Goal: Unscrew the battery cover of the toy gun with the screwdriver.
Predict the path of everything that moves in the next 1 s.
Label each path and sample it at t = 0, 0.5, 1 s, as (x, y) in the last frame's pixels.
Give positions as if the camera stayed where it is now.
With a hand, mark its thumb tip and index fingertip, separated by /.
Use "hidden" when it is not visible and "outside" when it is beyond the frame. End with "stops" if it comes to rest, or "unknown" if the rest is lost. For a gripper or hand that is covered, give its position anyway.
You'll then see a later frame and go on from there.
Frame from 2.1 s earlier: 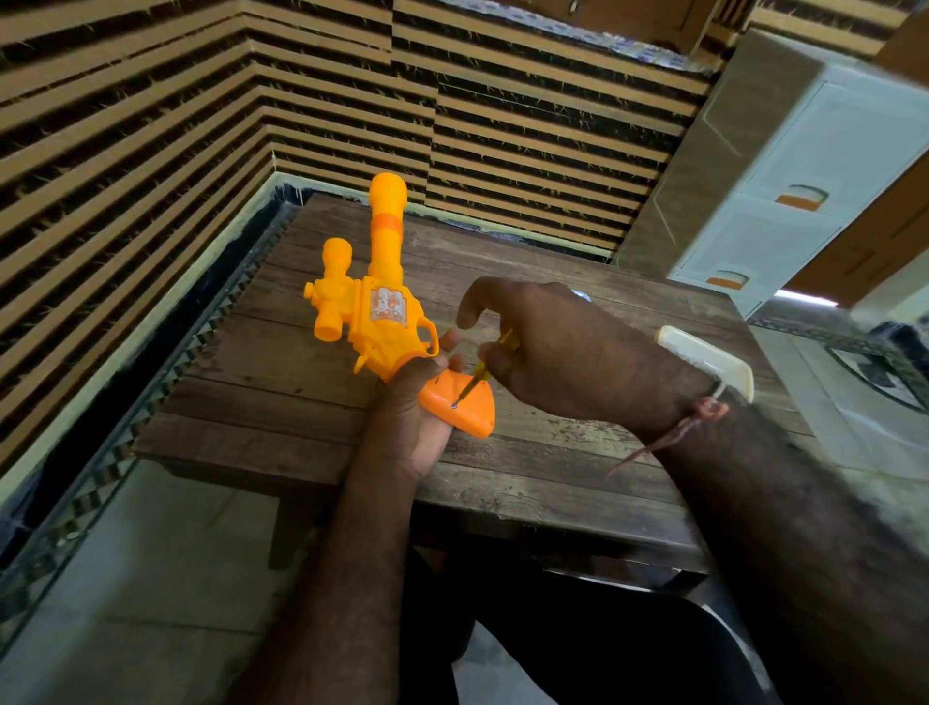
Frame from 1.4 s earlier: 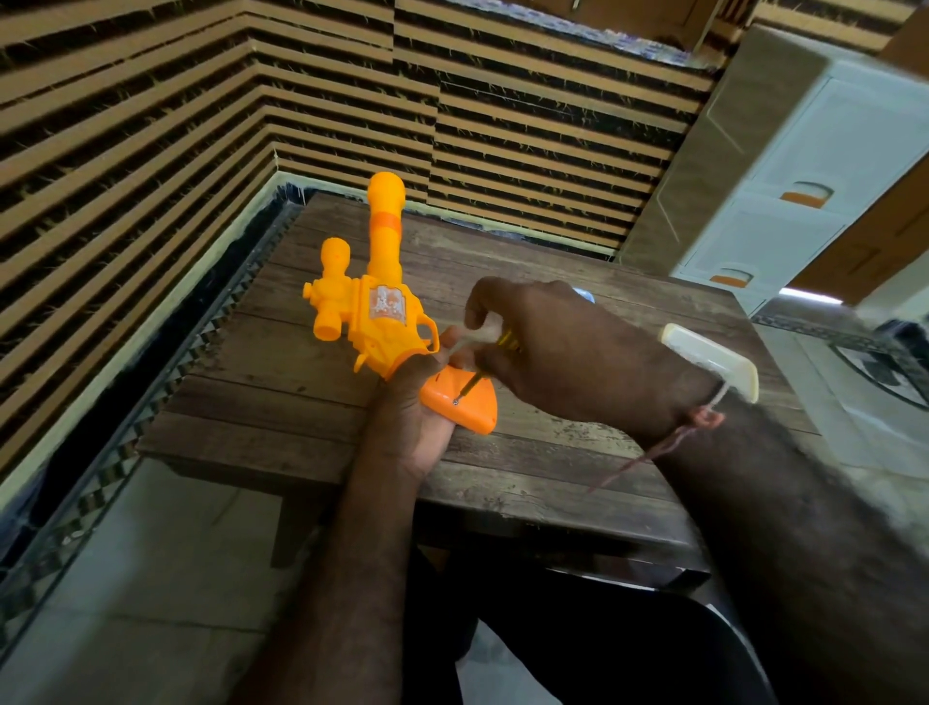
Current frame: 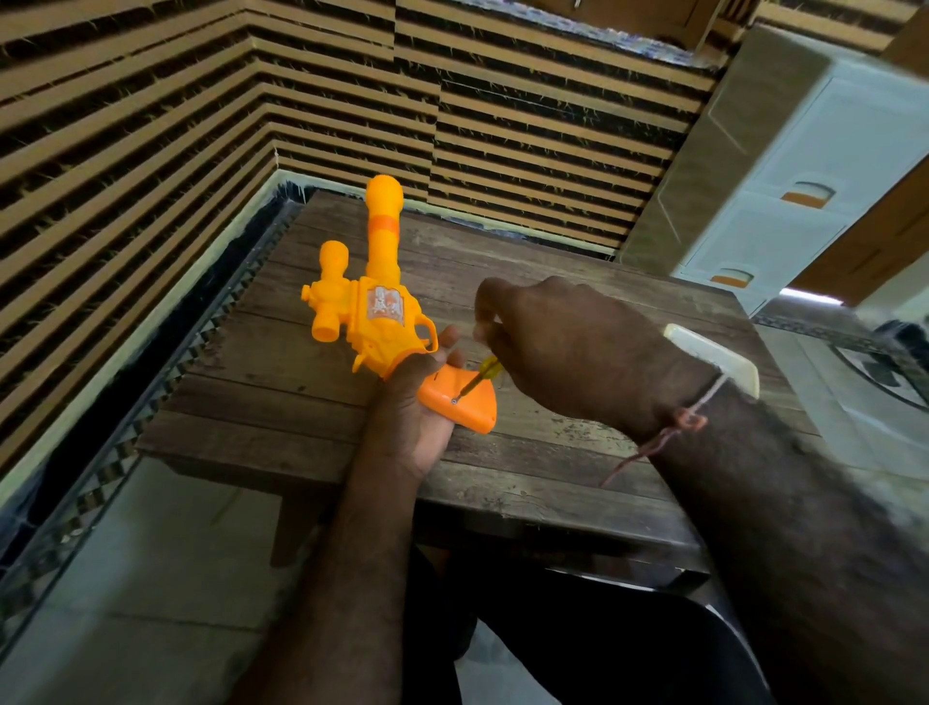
right hand: (475, 324)/(473, 303) (475, 324)/(466, 293) (474, 344)/(451, 294)

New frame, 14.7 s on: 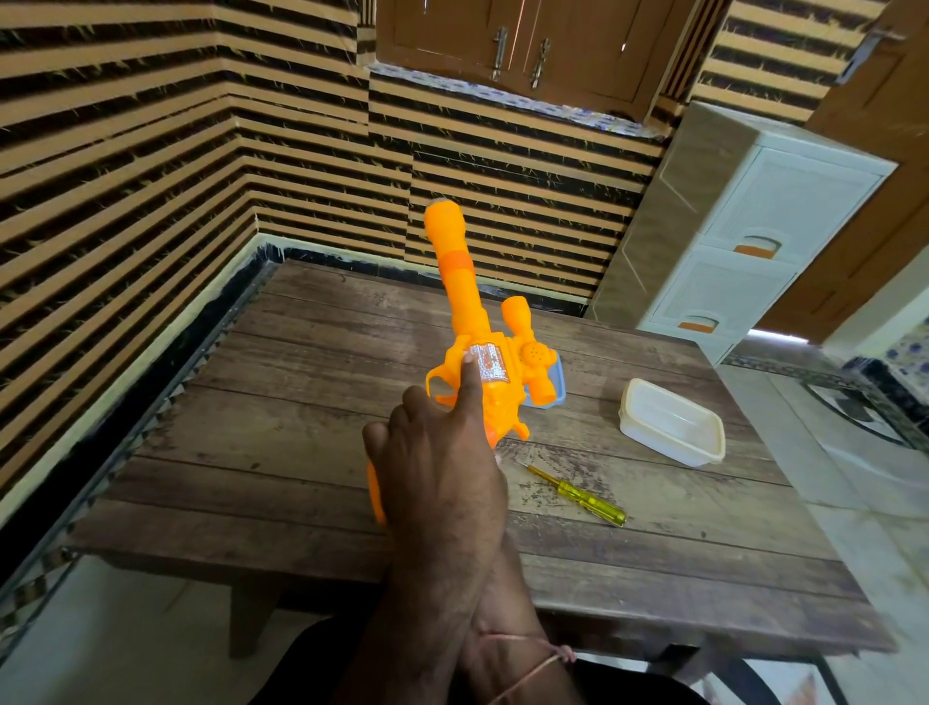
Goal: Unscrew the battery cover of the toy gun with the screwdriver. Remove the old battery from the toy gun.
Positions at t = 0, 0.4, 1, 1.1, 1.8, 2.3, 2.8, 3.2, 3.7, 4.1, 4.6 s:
orange toy gun: (482, 366) (485, 374) (392, 330) (357, 331) (351, 357) (348, 358) (363, 359) (338, 387) (306, 375) (260, 376) (285, 371)
orange battery cover: hidden hidden hidden (407, 427) (399, 437) (397, 436) (420, 437) (405, 445) (386, 455) (439, 394) (447, 404)
white and black AA battery: hidden hidden hidden hidden hidden hidden hidden hidden hidden (356, 420) (374, 426)
left hand: (481, 475)/(461, 372) (476, 474)/(463, 381) (442, 373)/(423, 346) (389, 362)/(384, 336) (344, 389)/(364, 367) (344, 393)/(364, 364) (381, 389)/(393, 369) (418, 435)/(425, 394) (357, 393)/(367, 379) (317, 397)/(319, 369) (334, 398)/(340, 372)

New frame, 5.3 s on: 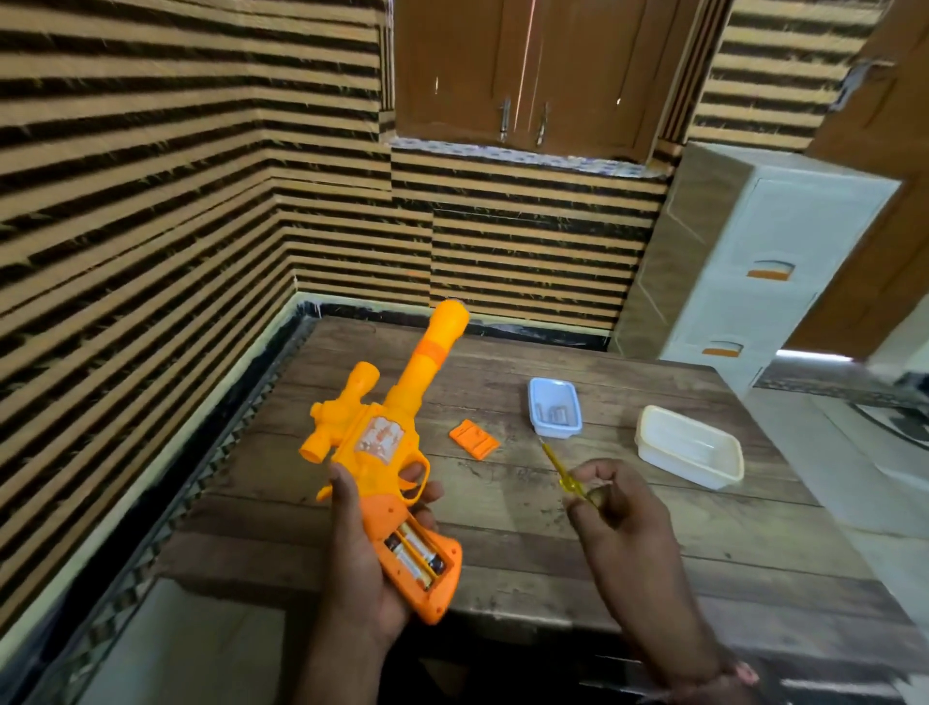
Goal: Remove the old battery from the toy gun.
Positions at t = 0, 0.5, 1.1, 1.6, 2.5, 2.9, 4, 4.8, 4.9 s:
orange toy gun: (379, 440) (396, 415) (403, 417) (405, 418) (400, 424) (407, 423) (393, 418) (404, 420) (406, 418)
yellow screwdriver: (569, 481) (503, 463) (461, 488) (449, 493) (466, 419) (449, 460) (460, 469) (441, 424) (432, 423)
white and black AA battery: (421, 548) (416, 512) (409, 517) (413, 520) (409, 510) hidden hidden hidden hidden
white and black AA battery: (408, 560) (411, 525) (404, 529) (405, 528) (404, 524) (410, 527) (400, 521) (405, 529) (404, 528)
left hand: (337, 470)/(421, 465) (363, 438)/(432, 448) (368, 432)/(446, 448) (378, 432)/(447, 451) (373, 426)/(444, 446) (389, 428)/(444, 446) (371, 421)/(434, 444) (373, 434)/(433, 443) (373, 432)/(433, 444)
right hand: (567, 503)/(569, 488) (475, 468)/(475, 456) (438, 490)/(441, 476) (416, 491)/(425, 488) (448, 428)/(445, 442) (428, 465)/(434, 476) (426, 464)/(421, 487) (413, 417)/(415, 464) (411, 413)/(413, 461)

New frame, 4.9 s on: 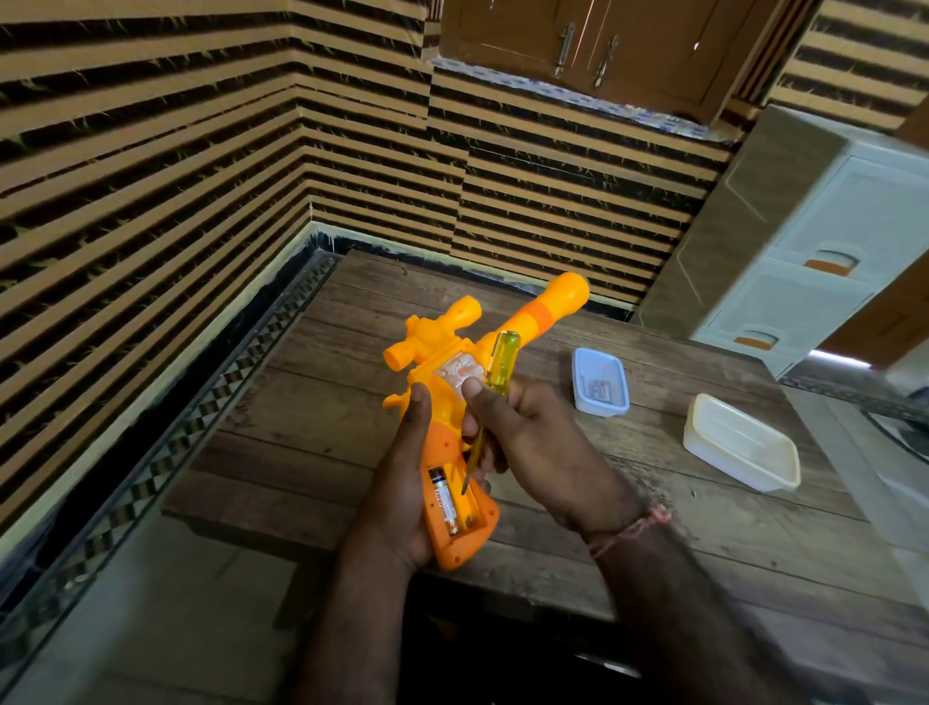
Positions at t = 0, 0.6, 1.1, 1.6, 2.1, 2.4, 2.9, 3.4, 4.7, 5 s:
orange toy gun: (456, 378) (445, 379) (451, 382) (465, 392) (467, 393) (456, 389) (449, 386) (461, 389) (445, 367) (462, 354)
yellow screwdriver: (493, 390) (508, 420) (498, 388) (519, 397) (519, 402) (550, 412) (468, 507) (471, 491) (586, 506) (574, 534)
left hand: (417, 389)/(481, 411) (406, 387)/(479, 399) (429, 386)/(487, 405) (444, 390)/(506, 411) (442, 394)/(502, 418) (434, 382)/(489, 401) (424, 387)/(482, 419) (443, 381)/(488, 414) (405, 378)/(482, 405) (420, 384)/(505, 405)
right hand: (470, 375)/(466, 429) (478, 410)/(463, 444) (477, 368)/(464, 415) (503, 378)/(489, 422) (506, 381)/(495, 428) (512, 401)/(493, 402) (433, 518)/(442, 481) (435, 518)/(445, 474) (552, 479)/(549, 427) (527, 502)/(509, 485)

